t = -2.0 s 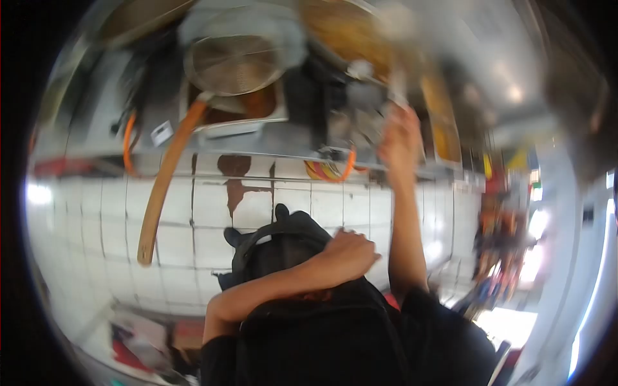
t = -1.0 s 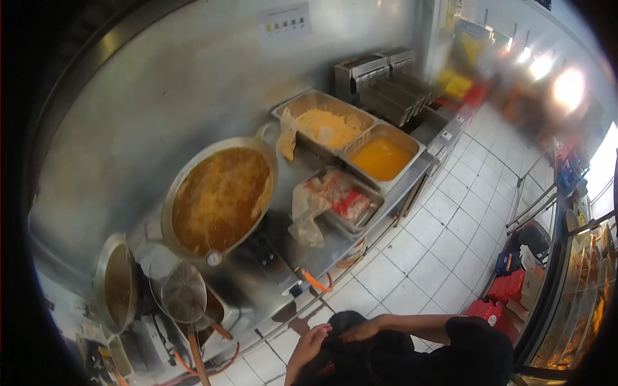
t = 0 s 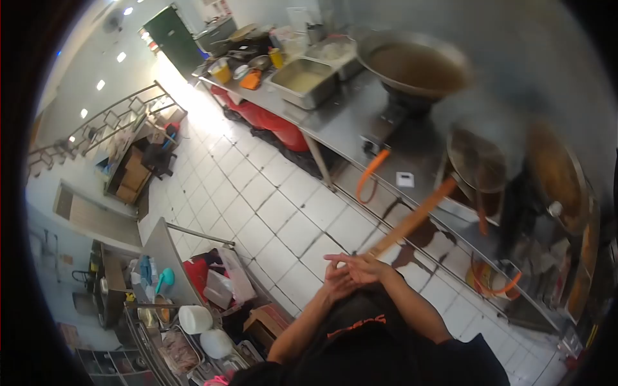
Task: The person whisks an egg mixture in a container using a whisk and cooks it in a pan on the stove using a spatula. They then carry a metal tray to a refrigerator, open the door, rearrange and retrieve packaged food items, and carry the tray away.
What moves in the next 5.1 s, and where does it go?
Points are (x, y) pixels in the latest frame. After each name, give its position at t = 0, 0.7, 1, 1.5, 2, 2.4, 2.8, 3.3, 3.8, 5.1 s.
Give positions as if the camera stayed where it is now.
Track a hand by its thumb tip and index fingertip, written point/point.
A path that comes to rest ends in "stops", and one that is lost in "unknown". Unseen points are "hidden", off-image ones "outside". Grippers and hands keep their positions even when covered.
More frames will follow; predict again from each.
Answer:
clear plastic measuring jug: (220, 70) (220, 70) (220, 70) (220, 70) (222, 73) (222, 72) (223, 73) (222, 73) (223, 73) (221, 58)
steel wire whisk: hidden (216, 64) (216, 64) (215, 61) (213, 61) (212, 60) (213, 61) (215, 61) (214, 64) (208, 50)
left hand: (343, 250)/(369, 253) (217, 240)/(218, 243) (208, 223)/(212, 224) (199, 78)/(206, 81) (221, 62)/(227, 63) (221, 58)/(228, 60) (222, 59)/(229, 60) (222, 59)/(229, 61) (222, 59)/(229, 62) (219, 47)/(226, 50)
right hand: (342, 258)/(327, 259) (289, 141)/(292, 146) (228, 124)/(231, 121) (213, 63)/(216, 57) (210, 52)/(211, 55) (214, 51)/(213, 54) (216, 49)/(214, 54) (218, 50)/(219, 51) (216, 54)/(214, 57) (206, 39)/(205, 43)

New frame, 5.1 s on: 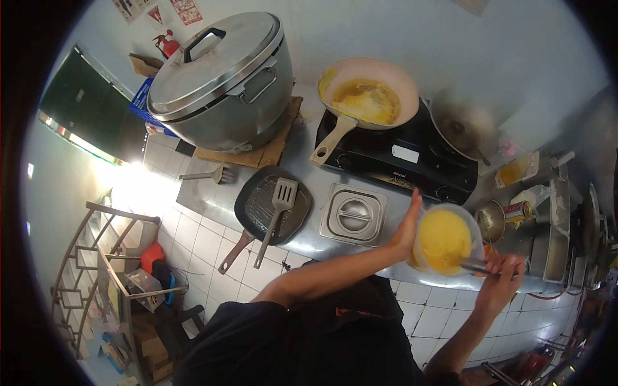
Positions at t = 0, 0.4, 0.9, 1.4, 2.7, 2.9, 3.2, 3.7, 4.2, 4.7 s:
clear plastic measuring jug: (445, 241) (412, 120) (303, 59) (297, 77) (314, 96) (319, 91) (321, 89) (324, 88) (331, 88) (339, 84)
steel wire whisk: (467, 264) (480, 121) (327, 34) (320, 67) (330, 73) (340, 69) (344, 69) (352, 68) (360, 68) (371, 70)
left hand: (417, 197)/(415, 192) (349, 52)/(397, 66) (230, 36)/(264, 28) (225, 73)/(255, 62) (277, 75)/(268, 79) (287, 69)/(267, 75) (293, 68)/(269, 74) (296, 69)/(273, 73) (313, 64)/(294, 74) (338, 55)/(293, 56)
right hand: (514, 255)/(504, 266) (561, 80)/(543, 82) (434, 28)/(420, 31) (344, 138)/(343, 141) (348, 19)/(349, 32) (355, 19)/(355, 31) (356, 21)/(357, 35) (363, 20)/(367, 33) (374, 27)/(378, 36) (385, 33)/(390, 40)

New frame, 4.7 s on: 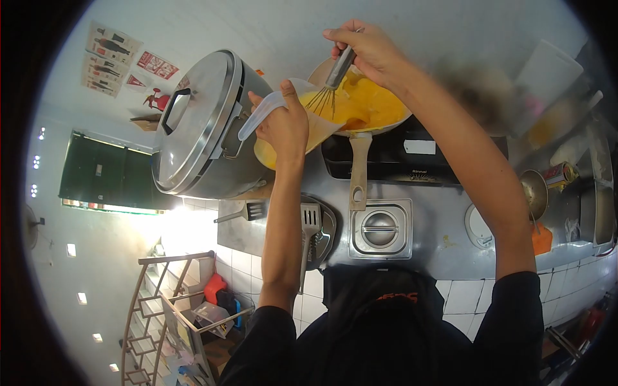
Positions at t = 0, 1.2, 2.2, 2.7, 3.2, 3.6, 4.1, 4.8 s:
clear plastic measuring jug: (297, 122) (303, 72) (326, 62) (325, 59) (325, 54) (321, 49) (302, 46) (341, 45)
steel wire whisk: (331, 85) (340, 75) (343, 74) (368, 65) (348, 99) (348, 96) (363, 86) (353, 73)
left hand: (289, 83)/(250, 98) (338, 57)/(317, 27) (341, 44)/(341, 16) (352, 52)/(355, 22) (354, 43)/(358, 17) (347, 27)/(348, 7) (332, 22)/(333, 6) (374, 41)/(377, 15)
right hand: (326, 33)/(338, 37) (357, 81)/(366, 86) (365, 99)/(369, 88) (384, 96)/(387, 92) (370, 121)/(375, 110) (376, 122)/(380, 103) (388, 121)/(392, 100) (361, 92)/(364, 82)

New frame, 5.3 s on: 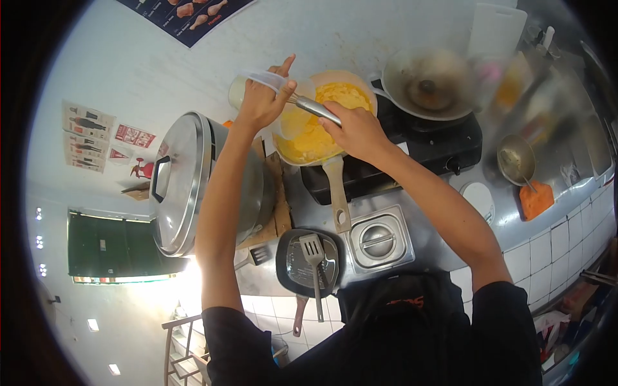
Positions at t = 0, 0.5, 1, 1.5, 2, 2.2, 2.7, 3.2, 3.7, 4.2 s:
clear plastic measuring jug: (273, 101) (275, 99) (277, 95) (257, 92) (275, 82) (269, 77) (267, 79) (264, 82) (268, 85) (254, 86)
steel wire whisk: (296, 100) (306, 119) (300, 105) (316, 129) (317, 98) (321, 114) (327, 111) (301, 120) (304, 100) (323, 122)
left hand: (294, 80)/(292, 57) (297, 82)/(295, 57) (306, 87)/(307, 57) (296, 83)/(296, 54) (324, 89)/(324, 54) (318, 85)/(318, 50) unknown
right hand: (325, 129)/(329, 120) (331, 123)/(335, 118) (315, 123)/(319, 113) (339, 152)/(339, 133) (335, 122)/(338, 107) (348, 130)/(349, 119) (344, 135)/(349, 125) (338, 150)/(336, 124) (335, 121)/(336, 106) (351, 137)/(353, 125)

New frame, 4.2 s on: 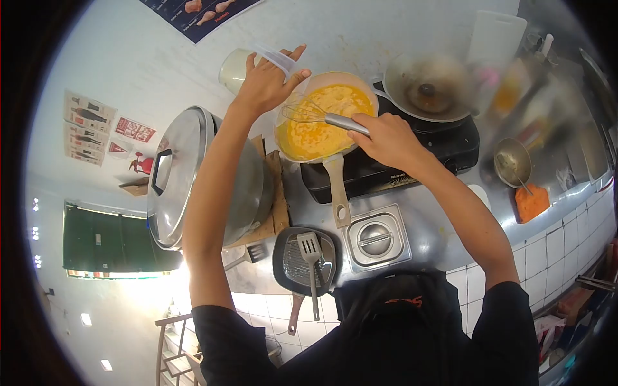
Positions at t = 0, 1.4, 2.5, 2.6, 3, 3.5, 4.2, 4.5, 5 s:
clear plastic measuring jug: (261, 81) (251, 99) (274, 136) (266, 148) (257, 257) (317, 304) (374, 233) (379, 231) (379, 231)
steel wire whisk: (326, 118) (341, 119) (330, 103) (299, 134) (261, 269) (323, 298) (381, 235) stops
small lidded steel container: (376, 239) (376, 239) (376, 239) (376, 239) (376, 239) (376, 226) (447, 209) (452, 212) (452, 212)
left hand: (308, 73)/(302, 47) (284, 52)/(261, 43) (220, 111)/(229, 113) (210, 135)/(230, 132) (216, 283)/(228, 254) (276, 326)/(286, 300) (334, 257)/(337, 233) (347, 280)/(352, 265) (314, 313)/(288, 300)
right hand: (354, 133)/(355, 122) (364, 135)/(370, 131) (338, 120)/(349, 102) (298, 135)/(302, 113) (336, 242)/(327, 220) (363, 264)/(347, 240) (430, 238)/(437, 218) (418, 268)/(419, 265) (391, 288)/(394, 284)

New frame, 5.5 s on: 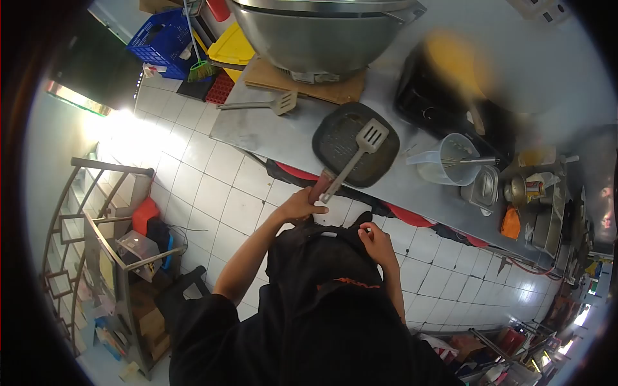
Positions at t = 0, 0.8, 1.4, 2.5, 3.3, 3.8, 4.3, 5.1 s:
black square grill pan: (355, 145) (232, 233) (280, 160) hidden hidden hidden hidden hidden
grey slotted spatula: (357, 156) (234, 238) (278, 173) hidden hidden hidden hidden hidden
beige slotted turner: (266, 104) (266, 104) (266, 104) (266, 104) (266, 104) (264, 104) (288, 124) (514, 94)
left hand: (328, 210)/(316, 201) (257, 289)/(253, 288) (297, 193)/(294, 190) (288, 236)/(291, 229) (274, 206)/(271, 209) (256, 108)/(257, 99) (279, 134)/(275, 128) (473, 120)/(467, 123)
right hand: (362, 230)/(365, 226) (360, 237)/(362, 237) (358, 226)/(360, 227) (506, 215)/(504, 215) (508, 153)/(509, 134) (451, 199)/(445, 188) (414, 181)/(409, 169) (519, 140)/(519, 138)

